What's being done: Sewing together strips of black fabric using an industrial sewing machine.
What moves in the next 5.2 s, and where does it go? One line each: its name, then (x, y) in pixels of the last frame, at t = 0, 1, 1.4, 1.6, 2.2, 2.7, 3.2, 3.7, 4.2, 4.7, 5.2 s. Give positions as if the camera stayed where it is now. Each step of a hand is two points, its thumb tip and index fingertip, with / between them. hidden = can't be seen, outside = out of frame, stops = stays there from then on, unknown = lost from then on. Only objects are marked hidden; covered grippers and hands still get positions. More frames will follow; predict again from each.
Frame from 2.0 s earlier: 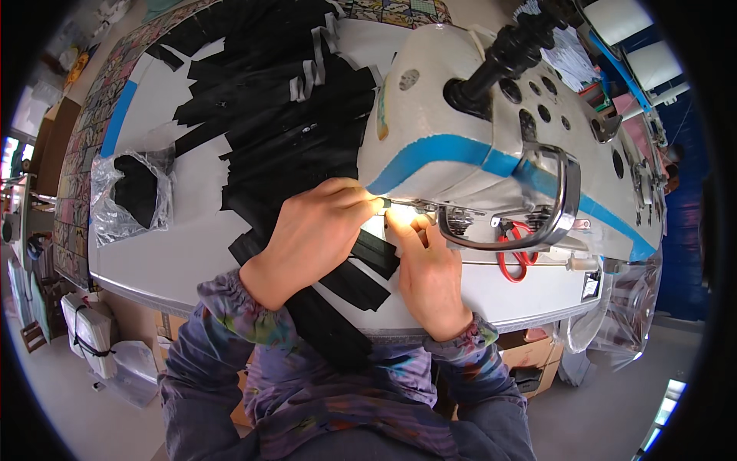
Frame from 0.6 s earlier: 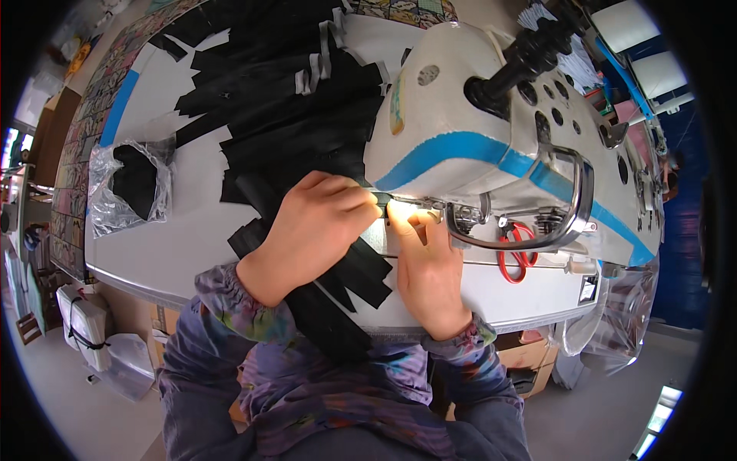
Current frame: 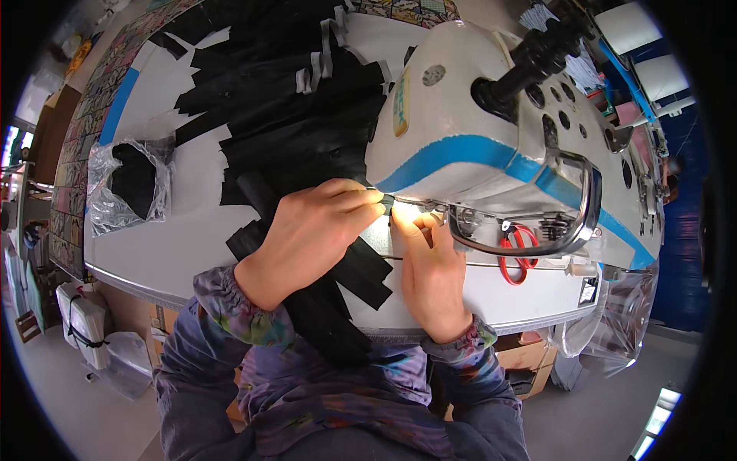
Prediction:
black zipper strip: (346, 248) (328, 221) (311, 199) (311, 198) (313, 196) (311, 187) (303, 174) hidden hidden hidden hidden
black zipper strip: (346, 274) (346, 274) (346, 274) (346, 274) (346, 274) (346, 274) (346, 274) (343, 242) (322, 211) (313, 206) (299, 208)
left hand: (356, 223)/(369, 209) (362, 219)/(364, 224) (352, 222)/(362, 215) (354, 225)/(367, 214) (360, 227)/(374, 211) (353, 213)/(368, 199) (349, 197)/(361, 186) (337, 168)/(350, 170) (360, 205)/(371, 204) (348, 223)/(372, 213) (351, 226)/(367, 213)
right hand: (418, 250)/(396, 210) (412, 265)/(387, 250) (415, 250)/(392, 214) (416, 247)/(394, 212) (417, 248)/(397, 214) (420, 250)/(397, 213) (409, 278)/(380, 264) (383, 287)/(378, 269) (387, 214)/(401, 213) (400, 234)/(391, 206) (405, 235)/(389, 205)

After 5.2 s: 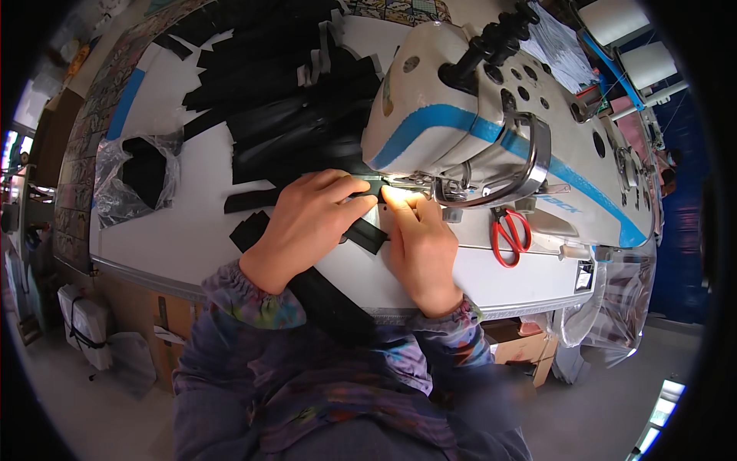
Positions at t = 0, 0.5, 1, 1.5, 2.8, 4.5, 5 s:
stack of black strips: (311, 290) (311, 290) (311, 290) (311, 290) (311, 290) (297, 233) (298, 230)
black zipper strip: (302, 194) (302, 189) (301, 186) (301, 178) hidden hidden hidden
black zipper strip: (355, 228) (355, 228) (355, 228) (355, 228) (305, 187) hidden hidden
left hand: (350, 212)/(365, 200) (355, 208)/(369, 195) (345, 203)/(372, 190) (350, 192)/(365, 181) (353, 203)/(370, 191) (331, 239)/(341, 218) (346, 239)/(349, 228)
right hand: (401, 221)/(386, 193) (398, 225)/(386, 190) (404, 226)/(386, 192) (406, 227)/(387, 198) (406, 229)/(384, 194) (419, 240)/(405, 221) (413, 237)/(393, 211)

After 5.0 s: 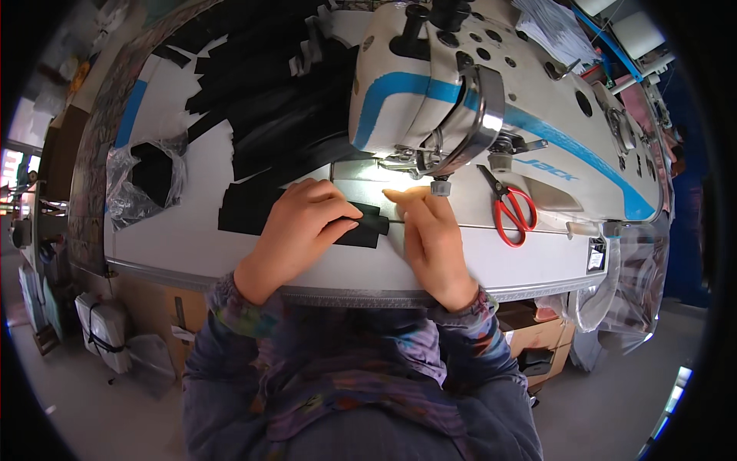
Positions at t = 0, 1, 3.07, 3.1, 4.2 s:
left hand: (349, 225)/(351, 214) (350, 191)/(370, 181) (338, 200)/(361, 184) (340, 198)/(361, 183) (350, 195)/(374, 180)
right hand: (415, 220)/(393, 195) (411, 218)/(389, 179) (398, 235)/(374, 218) (397, 237)/(373, 223) (412, 222)/(386, 185)

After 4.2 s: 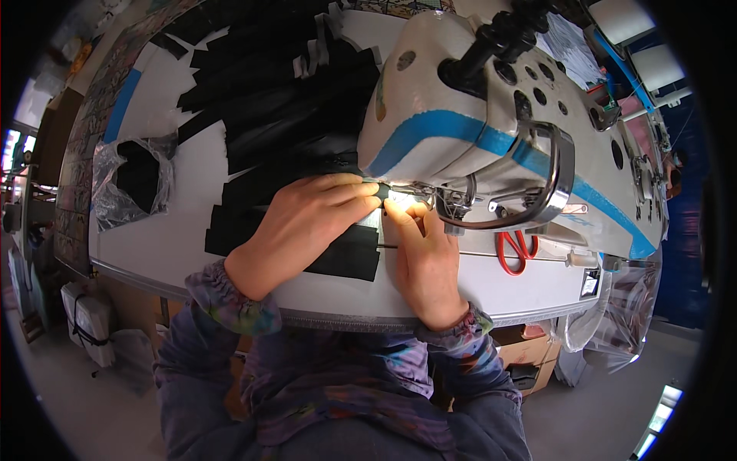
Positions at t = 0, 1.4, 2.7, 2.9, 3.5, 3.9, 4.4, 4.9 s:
black zipper strip: hidden hidden hidden hidden (300, 200) (301, 193) (299, 188) (300, 183)
left hand: (348, 213)/(375, 198) (326, 219)/(344, 206) (349, 215)/(369, 194) (350, 207)/(368, 189) (344, 228)/(362, 208) (342, 222)/(366, 205) (343, 218)/(370, 199) (344, 209)/(370, 190)
right hand: (410, 243)/(387, 204) (403, 253)/(383, 237) (412, 240)/(394, 203) stops

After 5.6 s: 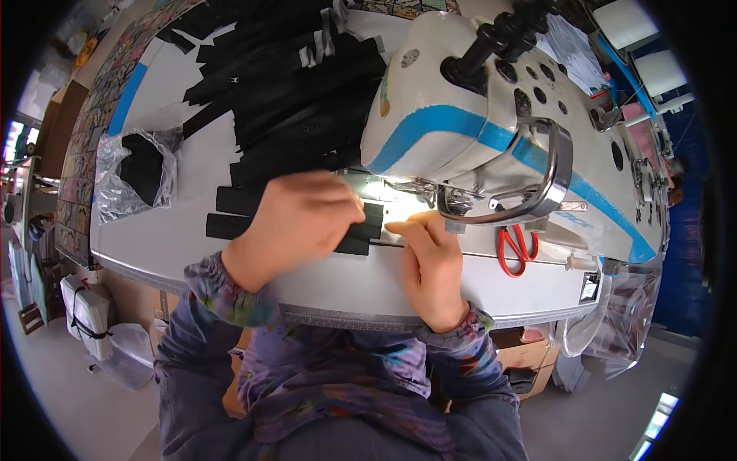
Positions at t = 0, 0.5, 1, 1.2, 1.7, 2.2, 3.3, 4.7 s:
black zipper strip: (299, 204) (299, 203) (301, 191) (301, 188) (302, 185) (297, 174) hidden hidden
black zipper strip: hidden hidden (315, 216) (315, 216) (315, 216) (315, 216) (301, 190) (300, 171)
black zipper strip: (288, 234) (288, 234) (288, 234) (288, 234) (288, 234) (288, 234) (288, 234) (298, 194)
left hand: (338, 210)/(355, 203) (336, 215)/(363, 202) (345, 212)/(371, 198) (346, 212)/(375, 196) (349, 206)/(370, 192) (344, 187)/(363, 178) (356, 211)/(373, 197) (345, 220)/(369, 202)
right hand: (415, 243)/(394, 222) (404, 248)/(386, 233) (409, 240)/(388, 203) (409, 241)/(389, 203) (410, 241)/(390, 204) (413, 243)/(393, 209) (413, 237)/(392, 200) (406, 239)/(392, 203)

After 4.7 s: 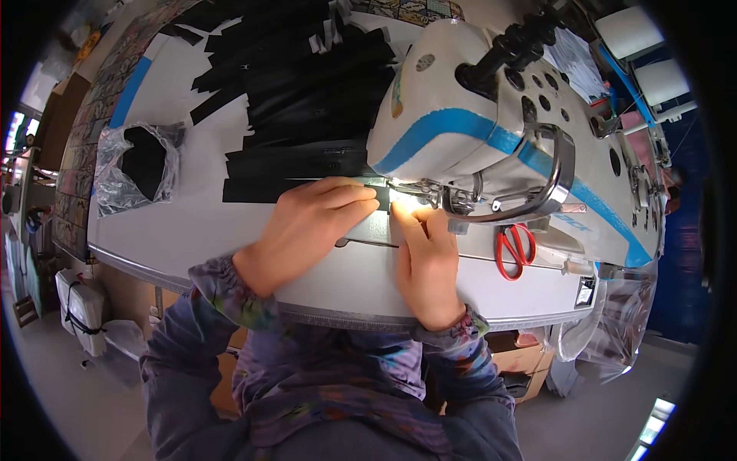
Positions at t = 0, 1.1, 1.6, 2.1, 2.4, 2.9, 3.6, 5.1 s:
chain of sewn black strips: (303, 90) (303, 90) (292, 74) (274, 72) (269, 46) (281, 57) (277, 68) (243, 69)
black zipper strip: (303, 192) (302, 166) hidden hidden hidden hidden hidden hidden
left hand: (347, 220)/(370, 203) (354, 189)/(367, 182) (357, 148)/(380, 136) (335, 115)/(345, 100) (351, 148)/(360, 138) (329, 143)/(351, 130) (338, 137)/(355, 124) (173, 213)/(164, 195)
right hand: (406, 240)/(393, 204) (412, 240)/(394, 205) (421, 243)/(403, 208) (440, 258)/(421, 228) (439, 263)/(443, 240) (434, 255)/(459, 240) (439, 272)/(464, 253) (246, 215)/(227, 194)

